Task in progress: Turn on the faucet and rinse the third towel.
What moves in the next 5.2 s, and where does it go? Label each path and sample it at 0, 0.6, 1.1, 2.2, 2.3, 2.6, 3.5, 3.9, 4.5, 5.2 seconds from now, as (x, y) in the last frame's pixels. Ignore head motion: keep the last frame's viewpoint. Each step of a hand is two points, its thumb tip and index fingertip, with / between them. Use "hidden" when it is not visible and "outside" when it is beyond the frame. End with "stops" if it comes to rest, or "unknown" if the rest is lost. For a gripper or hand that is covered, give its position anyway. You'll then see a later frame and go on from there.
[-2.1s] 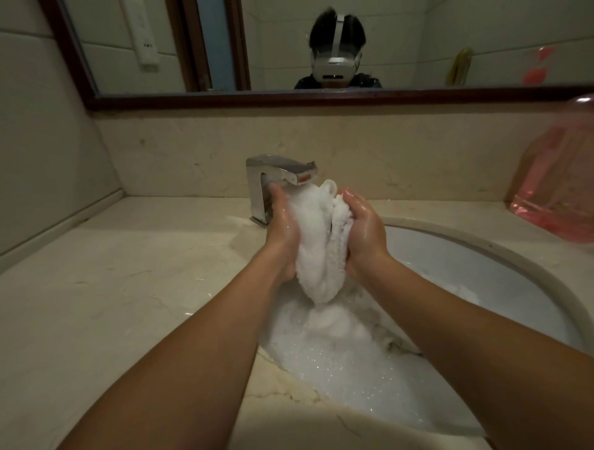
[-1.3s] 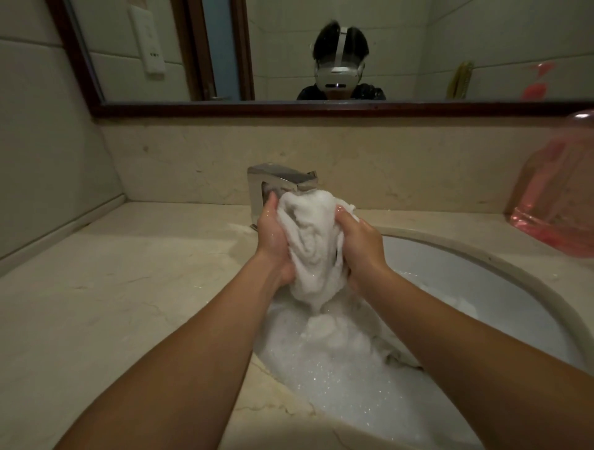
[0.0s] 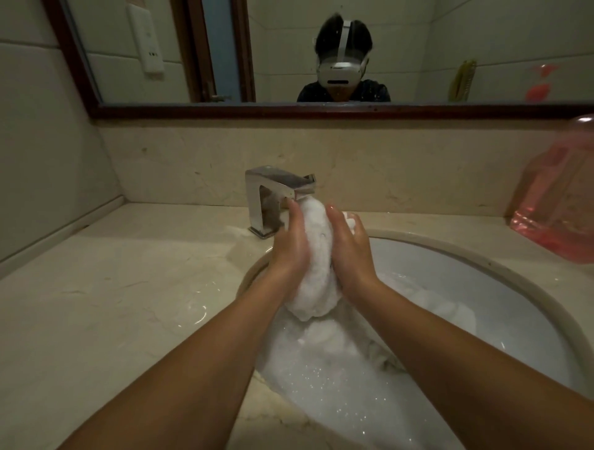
white towel: (317, 260) (326, 251) (346, 236) (333, 225) (334, 226) (337, 232) (327, 241) (304, 242) (309, 246) (317, 245)
left hand: (288, 190)/(310, 220) (302, 193)/(318, 213) (313, 197)/(334, 223) (312, 195)/(324, 211) (313, 195)/(329, 218) (319, 200)/(332, 226) (289, 203)/(297, 206) (255, 195)/(271, 212) (267, 192)/(292, 220) (274, 193)/(290, 211)
right hand: (329, 202)/(324, 213) (335, 206)/(329, 222) (372, 194)/(358, 203) (342, 187)/(334, 214) (344, 187)/(336, 215) (351, 194)/(342, 221) (335, 206)/(346, 214) (320, 210)/(318, 211) (326, 205)/(322, 208) (330, 200)/(321, 216)

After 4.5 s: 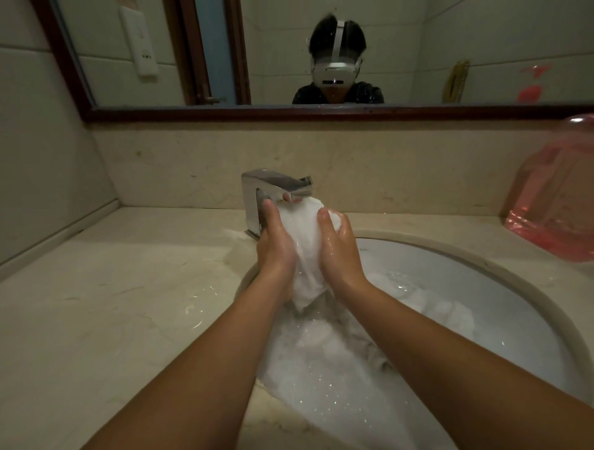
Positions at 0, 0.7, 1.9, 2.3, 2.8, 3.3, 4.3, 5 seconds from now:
white towel: (306, 249) (314, 247) (294, 251) (296, 252) (307, 258) (305, 254) (301, 249) (318, 244)
left hand: (264, 195)/(289, 222) (271, 196)/(286, 214) (255, 228)/(288, 229) (254, 214)/(289, 227) (287, 204)/(299, 227) (274, 195)/(300, 230) (265, 200)/(291, 224) (287, 199)/(310, 207)
right hand: (323, 207)/(318, 210) (327, 202)/(318, 218) (312, 213)/(312, 217) (329, 207)/(313, 208) (317, 200)/(302, 217) (315, 201)/(310, 214) (321, 207)/(314, 209) (332, 206)/(328, 215)

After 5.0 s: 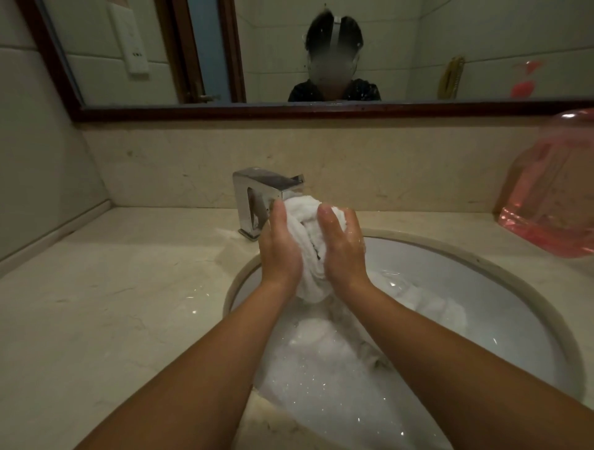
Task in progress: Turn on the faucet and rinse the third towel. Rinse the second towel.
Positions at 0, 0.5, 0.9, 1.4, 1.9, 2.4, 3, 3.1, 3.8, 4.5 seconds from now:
white towel: (309, 243) (294, 250) (309, 257) (426, 224) (457, 199) (465, 205) stops
white towel: (360, 341) (360, 341) (360, 341) (360, 341) (360, 341) (387, 333) (355, 285) (338, 281) (307, 272) (311, 277)
left hand: (278, 198)/(302, 205) (262, 199)/(293, 216) (283, 195)/(304, 212) (415, 138)/(384, 183) (415, 175)/(414, 190) (362, 268)/(350, 278) (296, 218)/(346, 244) (290, 203)/(340, 223) (261, 205)/(281, 217) (267, 204)/(284, 217)
right hand: (323, 204)/(320, 214) (301, 210)/(304, 206) (313, 202)/(310, 214) (442, 171)/(420, 194) (491, 175)/(467, 197) (365, 290)/(388, 295) (362, 182)/(340, 209) (352, 167)/(327, 195) (320, 210)/(314, 224) (312, 212)/(314, 226)

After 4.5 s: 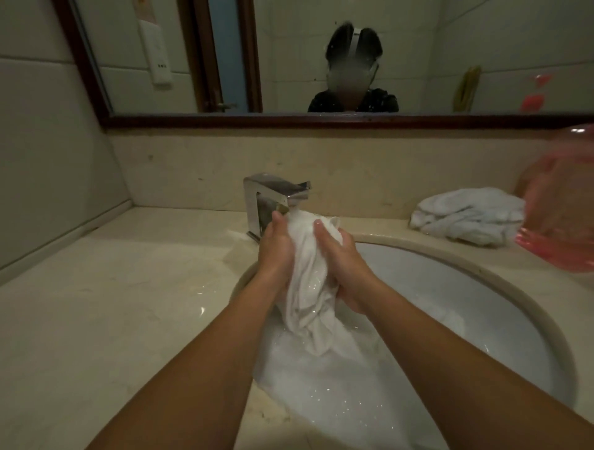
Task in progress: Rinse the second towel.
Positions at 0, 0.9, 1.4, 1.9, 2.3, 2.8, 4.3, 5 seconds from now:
white towel: (311, 278) (307, 275) (307, 272) (299, 271) (304, 274) (307, 284) (318, 257) (298, 262)
left hand: (274, 208)/(290, 221) (264, 212)/(286, 226) (281, 205)/(299, 229) (252, 210)/(265, 219) (254, 204)/(286, 230) (259, 206)/(289, 216) (279, 204)/(300, 226) (259, 199)/(275, 210)
right hand: (316, 217)/(319, 231) (334, 224)/(332, 219) (329, 217)/(327, 204) (326, 222)/(322, 222) (320, 240)/(319, 216) (309, 221)/(318, 225) (324, 209)/(320, 206) (306, 211)/(311, 226)

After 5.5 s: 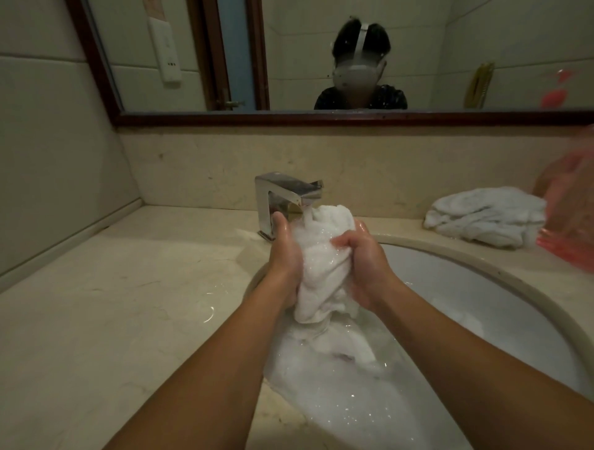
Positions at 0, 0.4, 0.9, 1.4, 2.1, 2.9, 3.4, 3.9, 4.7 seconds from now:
left hand: (276, 208)/(317, 225) (277, 213)/(302, 216) (274, 208)/(299, 217) (276, 200)/(304, 216) (287, 197)/(297, 216) (284, 202)/(315, 223) (284, 206)/(297, 215) (290, 198)/(310, 221) (284, 205)/(308, 218)
right hand: (332, 244)/(328, 221) (338, 220)/(334, 226) (339, 215)/(332, 223) (324, 230)/(322, 234) (334, 212)/(332, 213) (332, 221)/(327, 222) (337, 214)/(335, 218) (343, 216)/(343, 219) (355, 207)/(325, 224)

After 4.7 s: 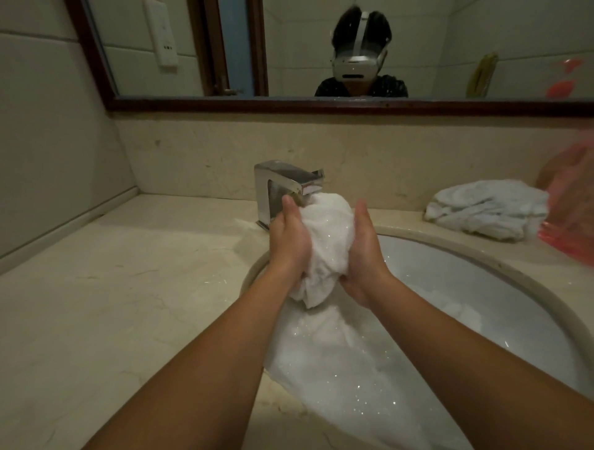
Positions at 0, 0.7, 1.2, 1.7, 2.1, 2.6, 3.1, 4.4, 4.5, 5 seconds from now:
white towel: (327, 246) (328, 252) (321, 246) (322, 247) (318, 247) (315, 247) (322, 249) (313, 257) (314, 257) (322, 247)
left hand: (284, 194)/(308, 208) (285, 194)/(311, 216) (283, 190)/(302, 217) (293, 198)/(312, 231) (270, 204)/(298, 216) (279, 188)/(301, 217) (280, 198)/(308, 233) (275, 195)/(302, 218) (275, 195)/(302, 218) (285, 197)/(327, 225)
right hand: (356, 197)/(325, 214) (357, 228)/(344, 224) (346, 206)/(344, 199) (354, 200)/(351, 194) (357, 211)/(346, 207) (331, 208)/(339, 190) (348, 209)/(335, 212) (335, 216)/(344, 211) (336, 215)/(345, 210) (348, 203)/(359, 187)

